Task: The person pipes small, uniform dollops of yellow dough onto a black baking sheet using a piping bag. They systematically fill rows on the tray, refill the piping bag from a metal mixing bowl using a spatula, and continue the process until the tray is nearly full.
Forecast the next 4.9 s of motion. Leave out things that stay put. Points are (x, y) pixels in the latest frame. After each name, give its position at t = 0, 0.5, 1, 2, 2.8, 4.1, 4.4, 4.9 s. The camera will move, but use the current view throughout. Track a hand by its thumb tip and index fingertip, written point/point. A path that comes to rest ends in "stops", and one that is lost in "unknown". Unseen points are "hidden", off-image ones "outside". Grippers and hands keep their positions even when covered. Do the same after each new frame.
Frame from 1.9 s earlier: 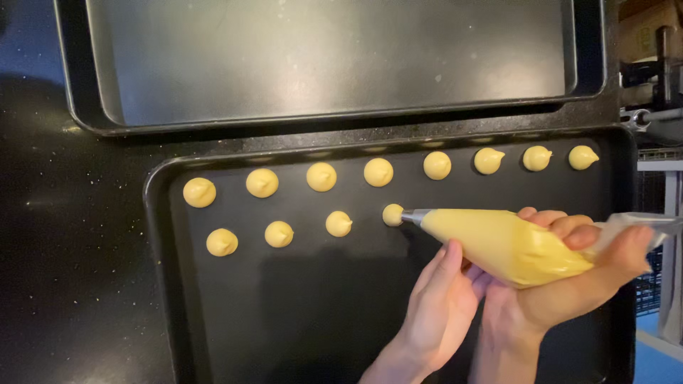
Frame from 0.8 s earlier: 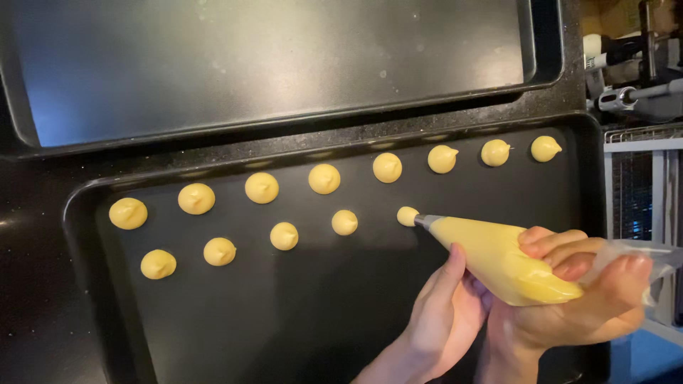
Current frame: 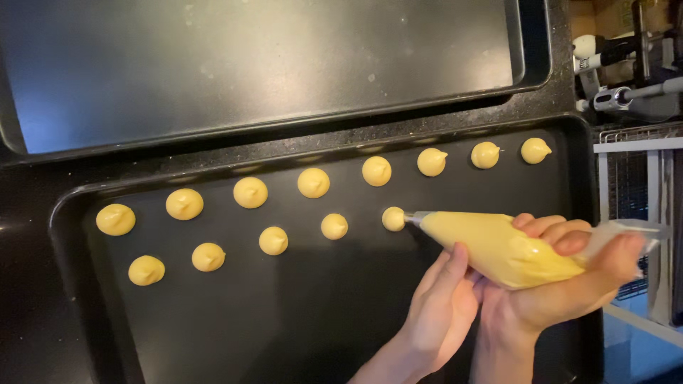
piping bag of yellow dough: (510, 249) (569, 261) (554, 253) (564, 251) (594, 256) (647, 262) (627, 244) (640, 248)
left hand: (455, 248)/(492, 231) (507, 250)/(547, 235) (494, 237)/(540, 233) (510, 246)/(537, 224) (531, 236)/(571, 235) (601, 246)/(630, 237) (579, 226)/(619, 226) (589, 228)/(627, 228)
right hand: (642, 260)/(558, 268) outside/(623, 288) (681, 264)/(603, 279) outside/(614, 272) outside/(654, 279) outside outside outside

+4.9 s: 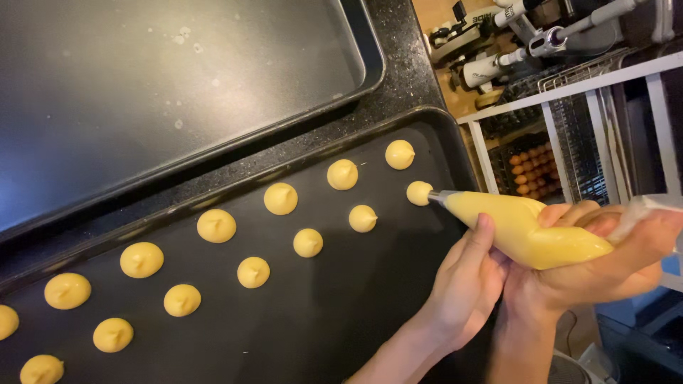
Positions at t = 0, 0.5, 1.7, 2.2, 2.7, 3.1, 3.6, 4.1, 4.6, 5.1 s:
piping bag of yellow dough: (534, 229) (533, 223) outside outside outside outside outside outside outside outside
left hand: (481, 218)/(522, 211) (489, 214)/(523, 203) outside outside outside outside outside outside outside outside
right hand: (669, 228)/(592, 246) (663, 224)/(608, 226) outside outside outside outside outside outside outside outside

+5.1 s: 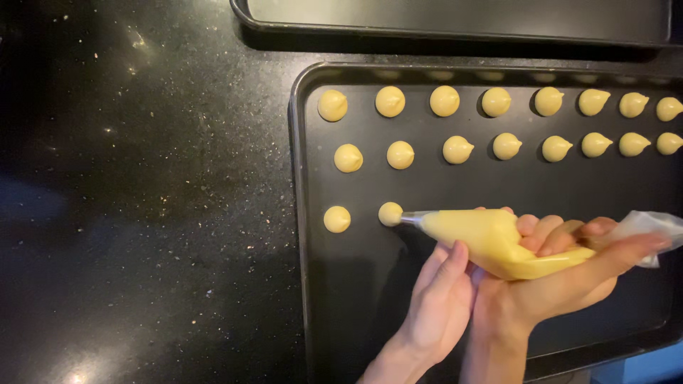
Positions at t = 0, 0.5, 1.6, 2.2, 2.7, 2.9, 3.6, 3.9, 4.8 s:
piping bag of yellow dough: (504, 241) (577, 268) (561, 238) (604, 258) (593, 245) (600, 244) (599, 236) (643, 249) (631, 234)
left hand: (458, 244)/(485, 214) (527, 268)/(548, 231) (520, 231)/(546, 208) (571, 251)/(585, 214) (549, 223)/(591, 220) (556, 225)/(596, 220) (570, 229)/(582, 209) (620, 245)/(627, 211) (591, 215)/(624, 211)
right hand: (653, 254)/(574, 245) outside/(636, 277) outside/(630, 242) outside outside/(663, 257) outside/(668, 258) outside/(664, 241) outside outside

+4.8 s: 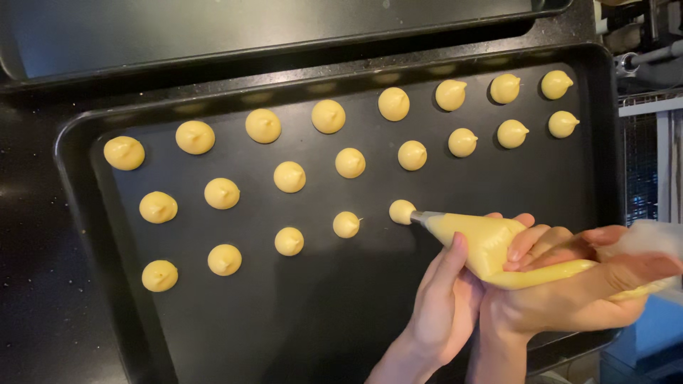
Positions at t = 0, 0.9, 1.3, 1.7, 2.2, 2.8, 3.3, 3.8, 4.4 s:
piping bag of yellow dough: (502, 250) (549, 257) (517, 246) (521, 247) (532, 238) outside hidden outside (610, 240)
left hand: (457, 236)/(500, 221) (505, 259)/(530, 224) (479, 238)/(511, 225) (485, 239)/(515, 223) (494, 243)/(509, 220) (631, 357)/(602, 298) unknown
right hand: (657, 277)/(580, 241) (682, 281)/(615, 251) (642, 247)/(591, 227) (658, 254)/(592, 229) (671, 234)/(616, 214) outside unknown

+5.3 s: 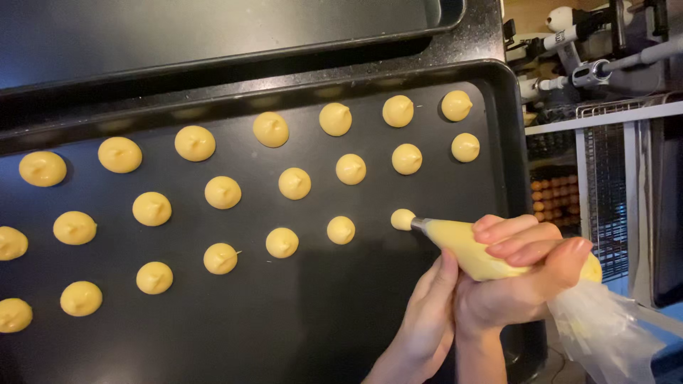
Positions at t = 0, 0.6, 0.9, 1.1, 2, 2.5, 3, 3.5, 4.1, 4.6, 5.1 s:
piping bag of yellow dough: (502, 254) (506, 241) (506, 249) (537, 260) (539, 241) (542, 233) (561, 240) (443, 349) outside outside outside
left hand: (443, 253)/(480, 242) (453, 257)/(476, 231) (468, 267)/(481, 232) (493, 282)/(497, 237) (488, 243)/(516, 231) (495, 250)/(515, 228) (517, 257)/(530, 230) (389, 365)/(410, 292) outside outside outside
right hand: (589, 256)/(515, 266) (603, 224)/(539, 243) (596, 244)/(531, 258) (658, 259)/(581, 267) (644, 244)/(566, 253) (653, 217)/(586, 237) (674, 241)/(594, 250) (577, 342)/(496, 382) outside outside outside

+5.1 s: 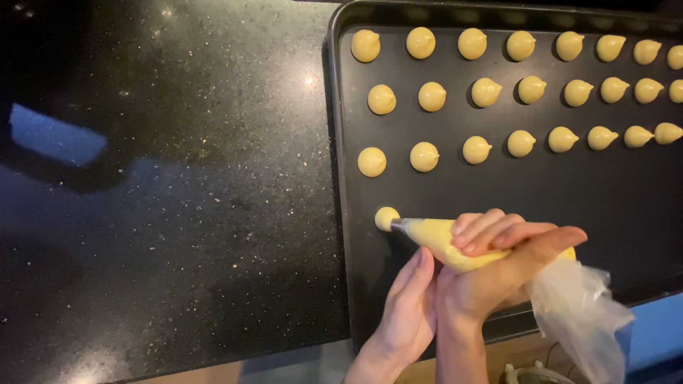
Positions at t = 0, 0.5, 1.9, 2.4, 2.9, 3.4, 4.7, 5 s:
piping bag of yellow dough: (477, 246) (480, 244) (549, 240) (574, 250) (584, 244) (588, 241) (601, 229) (604, 230)
left hand: (422, 253)/(452, 237) (441, 270)/(453, 229) (488, 249)/(515, 233) (535, 272)/(541, 234) (525, 245)/(558, 237) (528, 246)/(556, 238) (546, 231)/(574, 226) (549, 232)/(577, 229)
right hand: (585, 247)/(506, 244) (575, 248)/(505, 244) (675, 240)/(590, 237) outside/(616, 256) (679, 253)/(617, 234) outside/(619, 232) outside/(640, 220) outside/(642, 223)

